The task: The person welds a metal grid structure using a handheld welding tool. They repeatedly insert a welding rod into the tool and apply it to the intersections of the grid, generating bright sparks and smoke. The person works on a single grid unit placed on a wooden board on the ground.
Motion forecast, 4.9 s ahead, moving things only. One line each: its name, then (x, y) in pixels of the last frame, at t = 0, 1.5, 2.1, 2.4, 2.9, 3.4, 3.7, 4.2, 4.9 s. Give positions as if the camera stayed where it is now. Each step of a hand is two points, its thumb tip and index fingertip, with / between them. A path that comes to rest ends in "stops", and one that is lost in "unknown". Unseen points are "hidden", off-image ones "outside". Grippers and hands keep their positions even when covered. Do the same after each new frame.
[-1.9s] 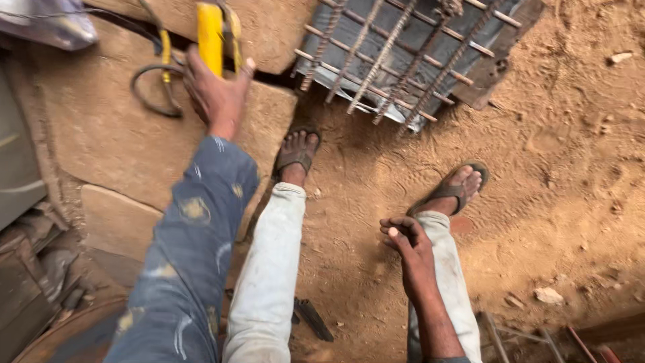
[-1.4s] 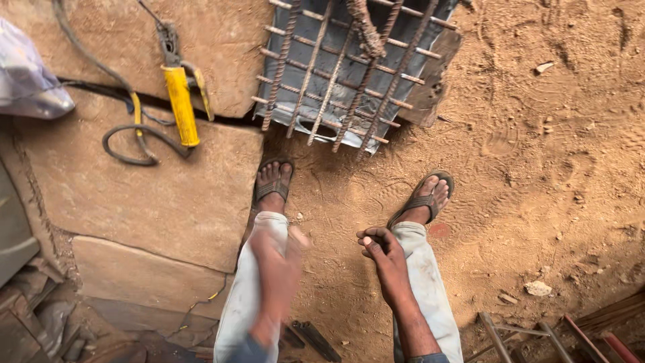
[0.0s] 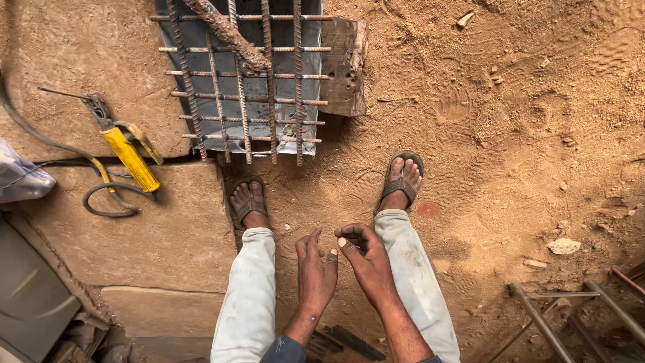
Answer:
yellow welding electrode holder: (125, 149) (199, 209) (379, 183) (382, 139) (360, 132) (361, 137) (364, 139) (361, 154) (362, 160)
left hand: (335, 252)/(318, 228) (190, 221)/(209, 224) (316, 228)/(316, 234) (333, 208)/(329, 199) (324, 198)/(318, 187) (324, 199)/(319, 189) (325, 199)/(320, 190) (300, 194)/(296, 189) (300, 202)/(301, 196)
right hand: (342, 242)/(342, 233) (305, 252)/(309, 231) (355, 212)/(381, 182) (363, 182)/(391, 148) (356, 175)/(384, 128) (358, 180)/(387, 134) (358, 180)/(387, 137) (356, 187)/(379, 153) (360, 180)/(363, 163)

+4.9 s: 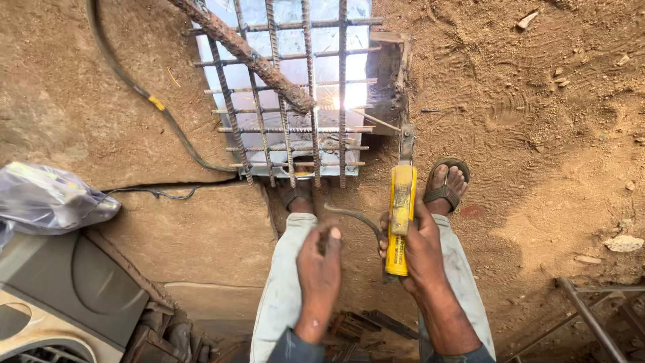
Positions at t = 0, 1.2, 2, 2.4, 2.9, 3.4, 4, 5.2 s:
yellow welding electrode holder: (401, 204) (409, 200) (432, 200) (430, 202) (422, 209) (407, 213) (418, 221) (416, 231)
left hand: (337, 235)/(337, 225) (357, 219)/(354, 213) (362, 218)/(359, 211) (366, 217)/(362, 210) (363, 222)/(361, 213) (355, 218)/(354, 213) (353, 223)/(353, 215) (336, 224)/(333, 217)
right hand: (399, 214)/(400, 188) (400, 223)/(427, 177) (428, 216)/(445, 185) (404, 230)/(438, 187) (423, 219)/(410, 199) (425, 216)/(391, 221) (441, 226)/(403, 219) (426, 239)/(401, 228)

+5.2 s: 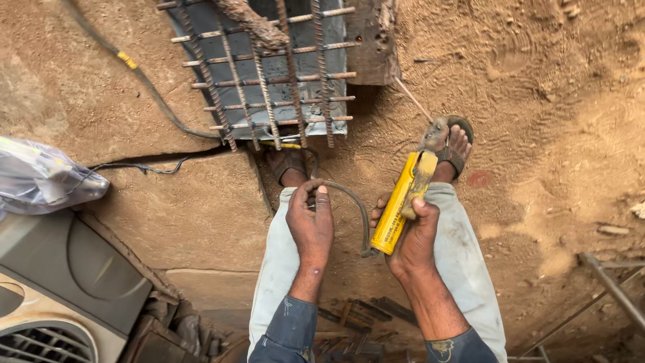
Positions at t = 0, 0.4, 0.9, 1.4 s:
yellow welding electrode holder: (410, 192) (373, 195) (326, 195) (141, 201)
left hand: (324, 188)/(322, 183) (353, 212)/(360, 195) (335, 222)/(339, 202) (170, 195)/(147, 207)
right hand: (419, 198)/(395, 190) (370, 225)/(367, 188) (342, 241)/(346, 197) (338, 228)/(339, 203)

